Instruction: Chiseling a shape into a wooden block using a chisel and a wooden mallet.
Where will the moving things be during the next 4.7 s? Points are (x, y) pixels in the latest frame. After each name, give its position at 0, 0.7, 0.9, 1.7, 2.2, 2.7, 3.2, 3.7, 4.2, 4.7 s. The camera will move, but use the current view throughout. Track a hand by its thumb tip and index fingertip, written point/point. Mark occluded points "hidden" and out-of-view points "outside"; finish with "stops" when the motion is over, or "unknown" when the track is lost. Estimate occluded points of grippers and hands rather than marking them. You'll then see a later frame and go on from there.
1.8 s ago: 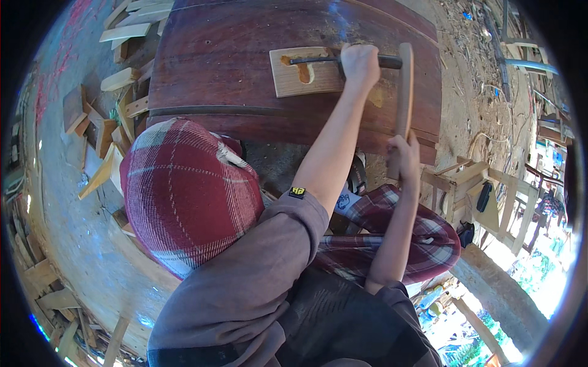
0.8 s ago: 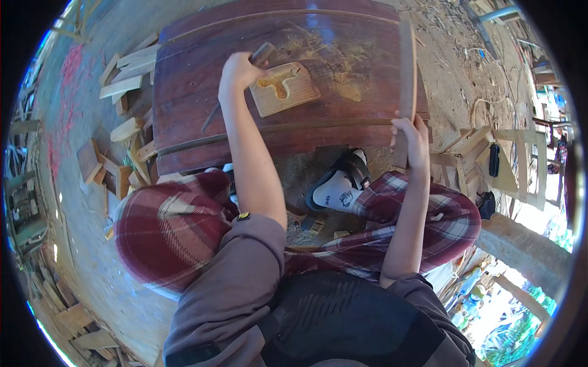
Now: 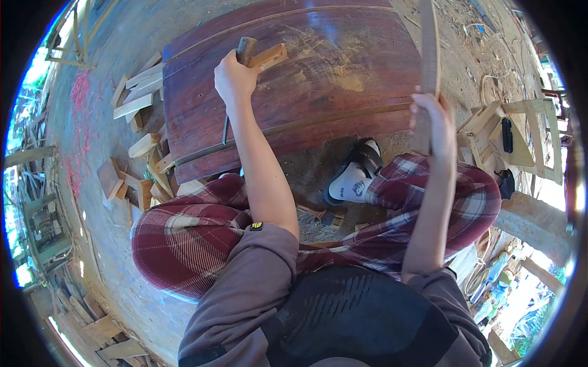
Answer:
chisel with dark handle: (235, 87) (280, 96) (288, 107) (258, 92) (277, 98) (271, 87) (315, 68) (360, 64) (363, 63) (360, 54)
long wooden mallet stick: (430, 72) (433, 36) (383, 48) (355, 72) (367, 70) (366, 75) (378, 61) (445, 54) (450, 55) (466, 60)
carved wooden block: (266, 60) (261, 52) (286, 67) (296, 74) (298, 73) (293, 71) stops
left hand: (260, 68)/(245, 62) (257, 58)/(257, 65) (279, 78)/(280, 86) (275, 83)/(260, 88) (305, 82)/(288, 81) (290, 79)/(278, 82) (351, 56)/(341, 53) (394, 65)/(389, 60) (395, 56)/(385, 50) (389, 42)/(379, 38)
right hand: (419, 95)/(422, 96) (422, 55)/(424, 50) (377, 77)/(385, 74) (366, 107)/(373, 87) (372, 104)/(381, 87) (369, 107)/(378, 90) (379, 95)/(386, 85) (434, 86)/(432, 72) (438, 89)/(436, 74) (453, 92)/(451, 75)

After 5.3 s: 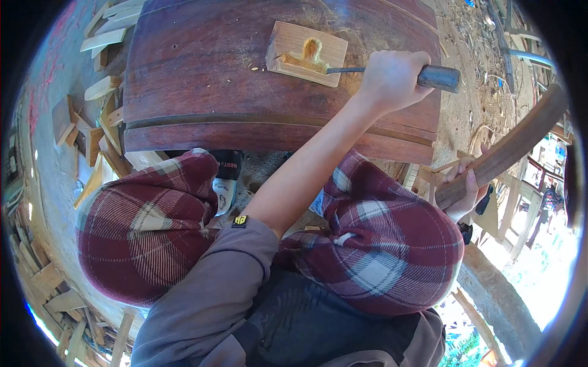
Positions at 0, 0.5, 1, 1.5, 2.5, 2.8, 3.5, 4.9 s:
chisel with dark handle: (393, 72) (389, 73) (391, 75) (390, 72) (387, 70) (390, 75) (375, 81) (378, 74)
long wooden mallet stick: (507, 151) (491, 130) (465, 107) (492, 144) (480, 130) (479, 125) (489, 144) (484, 147)
left hand: (430, 86)/(423, 69) (428, 89)/(423, 76) (429, 88)/(421, 79) (427, 87)/(419, 77) (423, 82)/(415, 75) (426, 93)/(422, 85) (409, 101)/(409, 89) (413, 89)/(412, 78)
right hand: (469, 170)/(481, 146) (447, 157)/(460, 140) (437, 153)/(448, 137) (448, 161)/(459, 145) (442, 155)/(451, 137) (438, 154)/(449, 133) (452, 166)/(463, 144) (449, 168)/(456, 145)

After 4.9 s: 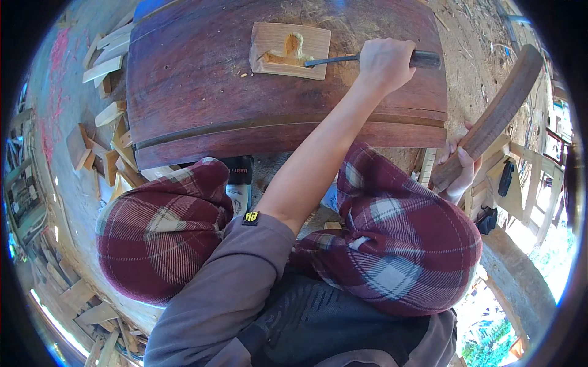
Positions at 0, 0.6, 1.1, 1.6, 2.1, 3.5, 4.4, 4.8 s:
chisel with dark handle: (372, 58) (370, 60) (372, 56) (371, 61) (368, 57) (361, 60) (355, 60) (353, 60)
long wooden mallet stick: (496, 121) (502, 122) (496, 113) (462, 96) (485, 114) (444, 97) (472, 116) (480, 120)
left hand: (412, 67)/(409, 56) (408, 68)/(405, 60) (413, 64)/(410, 53) (412, 72)/(411, 61) (408, 64)/(407, 55) (400, 72)/(400, 63) (393, 71)/(392, 64) (391, 70)/(391, 62)
right hand: (461, 149)/(466, 122) (459, 146)/(472, 126) (459, 145)/(470, 126) (438, 139)/(453, 122) (443, 139)/(453, 122) (423, 144)/(433, 126) (436, 145)/(441, 124) (446, 148)/(452, 127)

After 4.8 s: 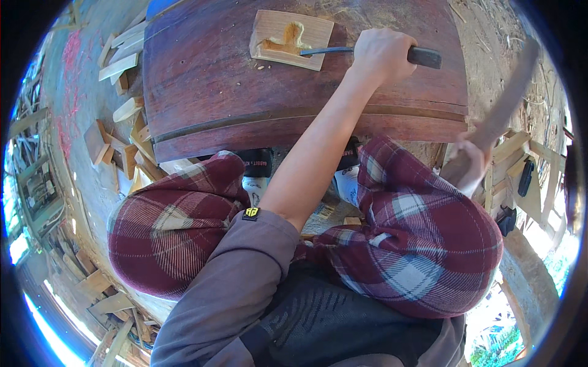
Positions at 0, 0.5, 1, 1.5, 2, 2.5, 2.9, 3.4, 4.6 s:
chisel with dark handle: (370, 51) (366, 50) (355, 48) (341, 45) (344, 44) (360, 38) (382, 40) (379, 50) (373, 56)
long wooden mallet stick: (500, 114) (496, 119) (433, 79) (469, 87) (501, 111) (440, 77) (468, 93) (470, 94) (474, 97)
left hand: (410, 62)/(409, 53) (407, 62)/(405, 48) (398, 60)/(397, 48) (389, 57)/(388, 45) (382, 57)/(382, 47) (406, 42)/(402, 28) (429, 32)/(424, 28) (418, 57)/(416, 48) (416, 67)/(415, 53)
right hand: (466, 143)/(472, 121) (446, 140)/(456, 119) (427, 141)/(441, 118) (446, 139)/(455, 115) (452, 139)/(458, 114) (432, 135)/(437, 111) (444, 140)/(445, 115) (445, 143)/(446, 116) (452, 145)/(450, 118)

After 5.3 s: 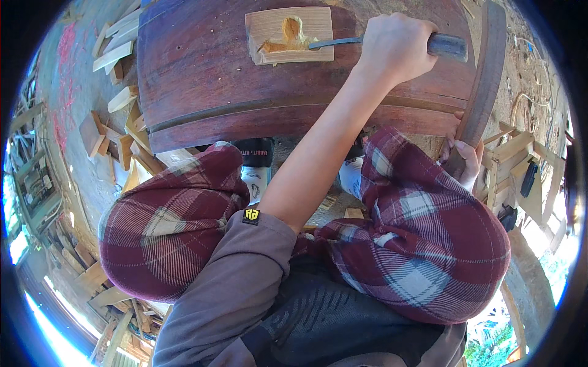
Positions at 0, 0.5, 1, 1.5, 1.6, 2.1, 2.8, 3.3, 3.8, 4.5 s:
chisel with dark handle: (387, 41) (385, 43) (384, 43) (376, 43) (378, 41) (370, 41) (360, 37) (360, 39) (353, 38) (349, 35)
long wooden mallet stick: (484, 92) (501, 103) (503, 114) (456, 83) (489, 95) (514, 122) (480, 86) (511, 110) (438, 68) (477, 88)
left hand: (432, 52)/(430, 42) (431, 53)/(431, 46) (425, 54)/(423, 46) (419, 52)/(416, 43) (419, 51)/(417, 43) (415, 52)/(413, 48) (405, 48)/(401, 40) (404, 47)/(404, 37) (398, 46)/(397, 35) (395, 44)/(394, 31)
right hand: (460, 143)/(457, 113) (469, 146)/(469, 117) (460, 138)/(465, 116) (441, 136)/(448, 115) (459, 137)/(463, 115) (474, 141)/(480, 120) (453, 138)/(457, 110) (464, 137)/(463, 114) (434, 134)/(442, 109) (447, 133)/(452, 107)

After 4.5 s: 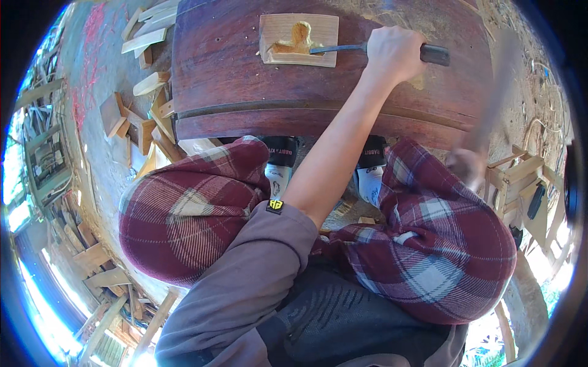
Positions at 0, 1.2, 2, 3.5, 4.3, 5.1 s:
chisel with dark handle: (379, 50) (370, 46) (422, 21) outside (420, 51) (412, 25)
long wooden mallet stick: (492, 108) (449, 79) (481, 96) (418, 88) (418, 103) (549, 100)
carved wooden block: (299, 39) (299, 39) (337, 31) (343, 44) stops
left hand: (421, 62)/(420, 50) (414, 58)/(413, 50) (467, 19)/(460, 6) outside (463, 72)/(460, 57) (456, 29)/(450, 20)
right hand: (461, 149)/(468, 126) (445, 149)/(454, 134) (462, 157)/(459, 131) (430, 159)/(427, 136) (433, 162)/(421, 142) (506, 185)/(503, 142)

